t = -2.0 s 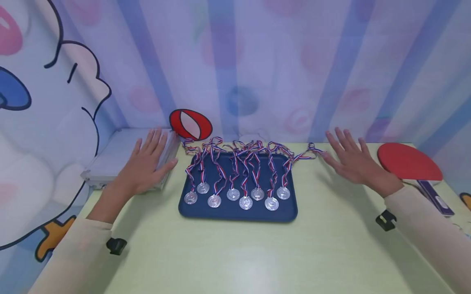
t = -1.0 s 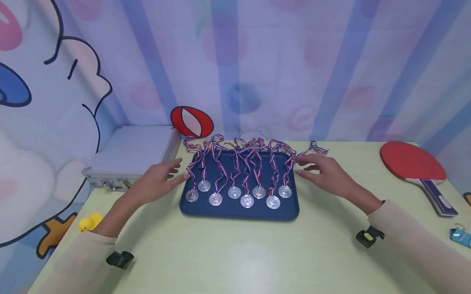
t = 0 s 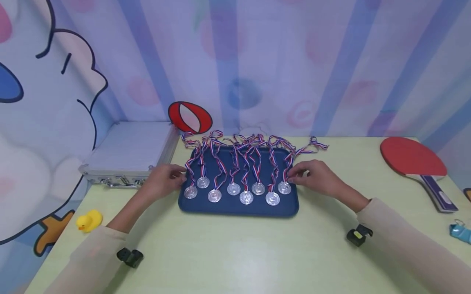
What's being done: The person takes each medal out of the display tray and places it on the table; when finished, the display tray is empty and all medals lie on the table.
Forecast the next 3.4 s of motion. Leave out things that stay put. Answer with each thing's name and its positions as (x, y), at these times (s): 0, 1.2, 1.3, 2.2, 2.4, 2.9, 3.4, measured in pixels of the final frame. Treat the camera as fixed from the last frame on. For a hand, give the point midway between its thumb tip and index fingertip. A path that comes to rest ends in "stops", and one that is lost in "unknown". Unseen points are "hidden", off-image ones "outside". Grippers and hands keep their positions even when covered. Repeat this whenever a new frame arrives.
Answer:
silver medal with striped ribbon: (284, 188) (284, 188) (284, 186) (294, 183) (298, 178) (316, 162) (343, 147)
right hand: (285, 177) (281, 177) (281, 177) (290, 173) (295, 169) (310, 155) (336, 141)

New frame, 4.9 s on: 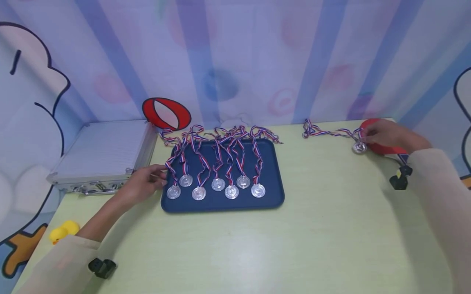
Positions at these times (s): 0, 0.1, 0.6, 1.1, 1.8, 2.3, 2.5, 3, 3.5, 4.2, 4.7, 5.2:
silver medal with striped ribbon: (258, 190) (258, 190) (258, 190) (258, 190) (258, 190) (258, 190) (257, 190) (255, 188) (254, 187) (263, 178) (284, 148) (305, 124)
right hand: (352, 142) (351, 142) (348, 144) (346, 133) (267, 177) (257, 182) (256, 183) (255, 181) (254, 178) (260, 168) (279, 143) (299, 118)

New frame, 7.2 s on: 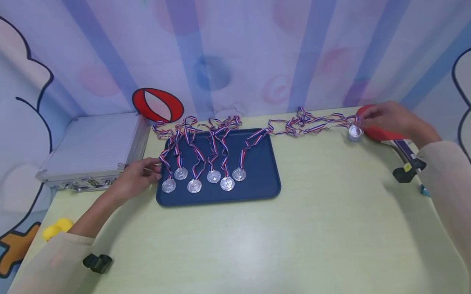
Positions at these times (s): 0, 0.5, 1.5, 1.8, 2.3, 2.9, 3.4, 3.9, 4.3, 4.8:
silver medal with striped ribbon: (355, 131) (356, 139) (341, 135) stops
right hand: (346, 124) (347, 134) (333, 131) (332, 130) (332, 130) (335, 123) (298, 136) (258, 164) (247, 168) (244, 167)

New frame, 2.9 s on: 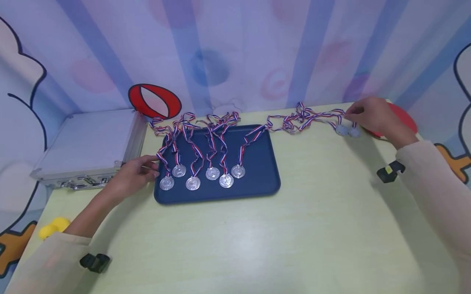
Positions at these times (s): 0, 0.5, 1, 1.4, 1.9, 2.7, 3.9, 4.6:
silver medal with striped ribbon: (238, 171) (238, 171) (238, 171) (238, 171) (240, 173) (247, 167) (287, 136) (321, 104)
right hand: (335, 120) (298, 132) (257, 161) (246, 165) (243, 164) (246, 157) (283, 125) (315, 97)

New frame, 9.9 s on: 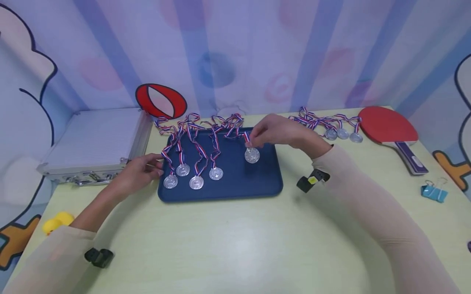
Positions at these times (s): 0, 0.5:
silver medal with striped ribbon: (252, 155) (277, 127)
right hand: (249, 145) (273, 120)

